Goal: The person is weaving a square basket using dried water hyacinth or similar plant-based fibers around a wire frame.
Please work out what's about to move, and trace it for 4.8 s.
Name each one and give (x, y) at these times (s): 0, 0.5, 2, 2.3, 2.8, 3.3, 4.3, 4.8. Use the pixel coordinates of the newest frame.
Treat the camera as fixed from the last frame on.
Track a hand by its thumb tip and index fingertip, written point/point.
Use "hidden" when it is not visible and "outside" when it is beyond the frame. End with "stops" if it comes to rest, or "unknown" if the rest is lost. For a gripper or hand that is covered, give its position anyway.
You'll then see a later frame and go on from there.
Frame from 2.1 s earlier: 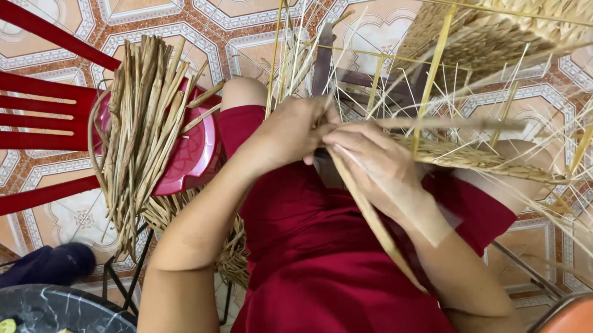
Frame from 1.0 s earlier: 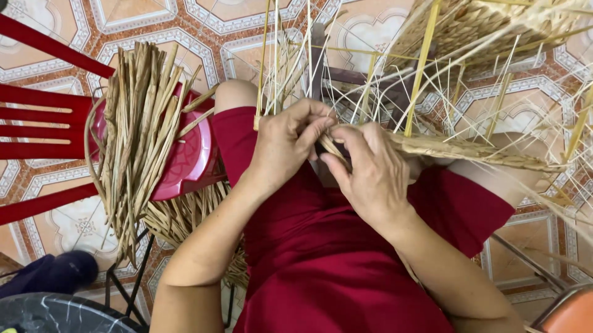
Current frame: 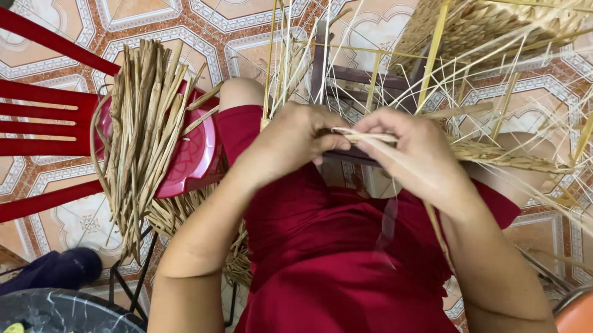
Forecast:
long dried hyacinth strand: (435, 227) (407, 222) (474, 221) (456, 188) (392, 214) (394, 229) (404, 226) (481, 135)
short dried hyacinth strand: (375, 138) (350, 150) (378, 196) (361, 181) (392, 136) (389, 77) (432, 159) (421, 162)
left hand: (346, 141)/(351, 132) (340, 130)/(339, 126) (356, 150)/(356, 133) (347, 124)/(346, 115) (354, 138)/(352, 132) (357, 125)/(351, 125) (371, 130)/(369, 123) (384, 140)/(378, 133)
right hand: (360, 145)/(360, 139) (373, 166)/(376, 156) (386, 149)/(389, 137) (370, 205)/(359, 193) (432, 162)/(392, 134) (375, 154)/(370, 135) (383, 192)/(394, 170) (432, 156)/(432, 129)

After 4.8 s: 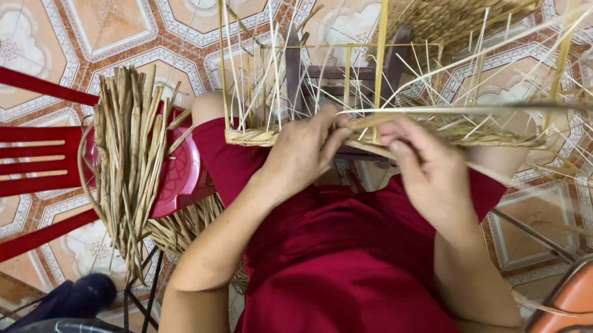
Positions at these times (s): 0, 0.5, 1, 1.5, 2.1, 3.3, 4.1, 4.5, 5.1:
wire basket frame with woven rim: (382, 83) (383, 82) (382, 77) (382, 75) (381, 72) (377, 74) (375, 85) (375, 83) (370, 82)
long dried hyacinth strand: (445, 113) (463, 96) (461, 184) (459, 149) (421, 135) (398, 183) (401, 192) stops
short dried hyacinth strand: (380, 151) (379, 168) (390, 161) (401, 155) (386, 92) (404, 110) (392, 151) (389, 152) (385, 153)
left hand: (347, 133)/(342, 127) (364, 126)/(355, 128) (364, 140)/(360, 121) (365, 138)/(365, 124) (365, 120)/(359, 120) (366, 126)/(364, 124) (338, 155)/(345, 143) (301, 146)/(304, 130) (319, 153)/(329, 136)
right hand: (397, 142)/(390, 115) (375, 133)/(383, 113) (374, 131)/(384, 129) (402, 164)/(404, 150) (395, 157)/(401, 129) (394, 118)/(411, 92) (401, 157)/(415, 157) (402, 160)/(416, 158) (403, 161)/(414, 161)

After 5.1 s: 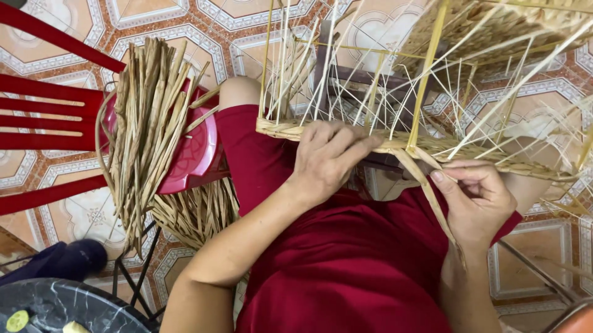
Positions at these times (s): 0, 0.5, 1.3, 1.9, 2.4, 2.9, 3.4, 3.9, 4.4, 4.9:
wire basket frame with woven rim: (419, 88) (416, 81) (416, 81) (416, 81) (416, 81) (412, 79) (414, 78) (412, 79) stops
long dried hyacinth strand: (433, 202) (433, 202) (433, 202) (433, 202) (433, 202) (433, 202) (449, 155) (518, 165) stops
short dried hyacinth strand: (428, 160) (436, 160) (436, 160) (436, 160) (436, 160) (436, 160) (423, 133) (418, 133) hidden hidden
thick golden hyacinth strand: hidden hidden (136, 116) (337, 143) (482, 251) (445, 172) (408, 92) (407, 84) stops
left hand: (362, 149)/(379, 133) (196, 112)/(189, 109) (137, 125)/(131, 124) (290, 187)/(298, 177) (422, 251)/(427, 236) (413, 127)/(407, 123) (398, 127)/(392, 142) (401, 126)/(392, 138) (397, 122)/(391, 133) (398, 135)/(391, 143)
right hand: (440, 172)/(452, 174) (478, 197)/(479, 193) (491, 194)/(493, 194) (490, 207)/(475, 171) (584, 220)/(561, 191) outside (428, 136)/(438, 130) (426, 134)/(430, 133) (417, 126)/(416, 130) (418, 138)/(425, 137)

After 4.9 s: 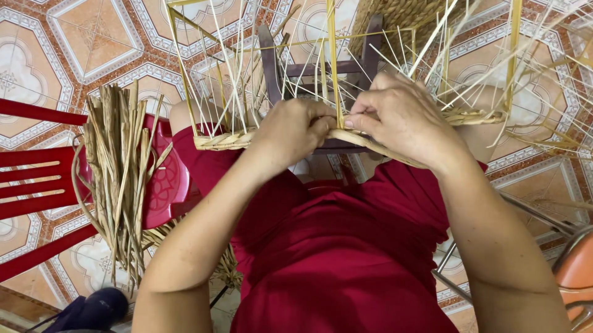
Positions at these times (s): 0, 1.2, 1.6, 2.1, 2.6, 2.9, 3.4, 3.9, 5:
long dried hyacinth strand: (380, 150) (402, 79) (417, 86) (397, 67) (440, 132) (409, 167) (396, 157) (385, 147) (395, 197)
thick golden hyacinth strand: (324, 81) (420, 164) (383, 170) (392, 168) (388, 171) (382, 171) (520, 190) (500, 136) (503, 142)
left hand: (330, 128)/(329, 136) (351, 128)/(351, 123) (346, 130)/(351, 122) (354, 115)/(355, 121) (371, 143)/(388, 120) (360, 112)/(362, 112) (379, 139)/(386, 127) (376, 129)/(371, 115) (381, 120)/(375, 122)
right hand: (349, 125)/(358, 122) (442, 133)/(421, 119) (389, 139)/(379, 129) (386, 134)/(376, 110) (394, 129)/(399, 125) (409, 149)/(393, 154) (400, 138)/(392, 128) (397, 156)/(403, 144) (436, 145)/(422, 150)

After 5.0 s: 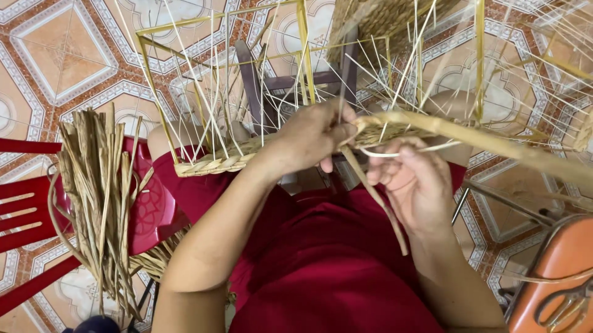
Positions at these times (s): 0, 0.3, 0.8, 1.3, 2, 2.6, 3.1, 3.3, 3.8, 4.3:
wire basket frame with woven rim: (310, 83) (311, 86) (311, 87) (310, 84) (314, 86) (311, 84) (308, 84) (308, 86) (293, 88) (277, 100)
long dried hyacinth strand: (378, 199) (382, 189) (376, 182) (382, 185) (391, 118) (406, 117) (417, 146) (418, 148) (412, 149) (413, 176)
thick golden hyacinth strand: (473, 139) (490, 126) (519, 190) (520, 187) (383, 148) (394, 173) (390, 165) (390, 167) (385, 182) (361, 225)
left hand: (358, 126)/(352, 128) (356, 143)/(367, 132) (358, 124)/(364, 130) (344, 134)/(340, 111) (361, 139)/(358, 129) (379, 132)/(377, 113) (378, 131)/(380, 124) (372, 144)/(379, 128) (374, 127)/(369, 128) (373, 150)/(374, 143)
right hand: (412, 146)/(399, 152) (402, 122)/(391, 117) (384, 147)/(390, 142) (416, 153)/(406, 143) (403, 144)/(394, 128) (387, 134)/(391, 110) (391, 139)/(397, 139) (394, 142)/(403, 141) (402, 142)/(411, 140) (415, 180)/(416, 175)

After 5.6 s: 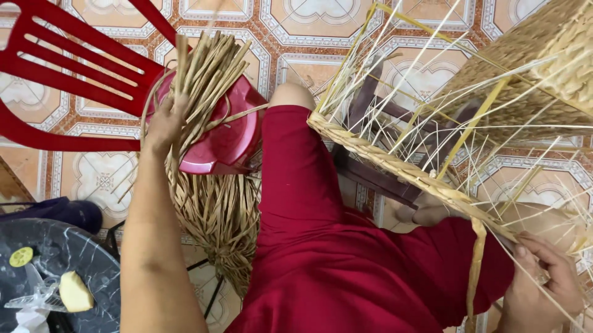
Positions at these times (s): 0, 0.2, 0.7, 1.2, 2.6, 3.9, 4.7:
wire basket frame with woven rim: (459, 125) (459, 125) (459, 125) (459, 125) (505, 133) (503, 133) (496, 133)
long dried hyacinth strand: (519, 245) (523, 250) (525, 250) (516, 222) hidden hidden hidden
thick golden hyacinth strand: (475, 268) (475, 268) (475, 268) (475, 268) (510, 282) (522, 244) (496, 315)
wide pale hyacinth strand: (181, 79) (180, 88) (148, 103) (387, 201) outside outside outside
left hand: (185, 97)/(179, 99) (185, 105)/(186, 110) (156, 84)/(154, 89) (341, 199)/(345, 199) (472, 211)/(465, 206) (497, 214)/(486, 207) (498, 207)/(490, 209)
right hand: (521, 254)/(523, 249) (520, 252)/(526, 250) (520, 251)/(524, 251) (487, 297)/(506, 268) (501, 214)/(513, 211) outside (514, 231)/(529, 206)

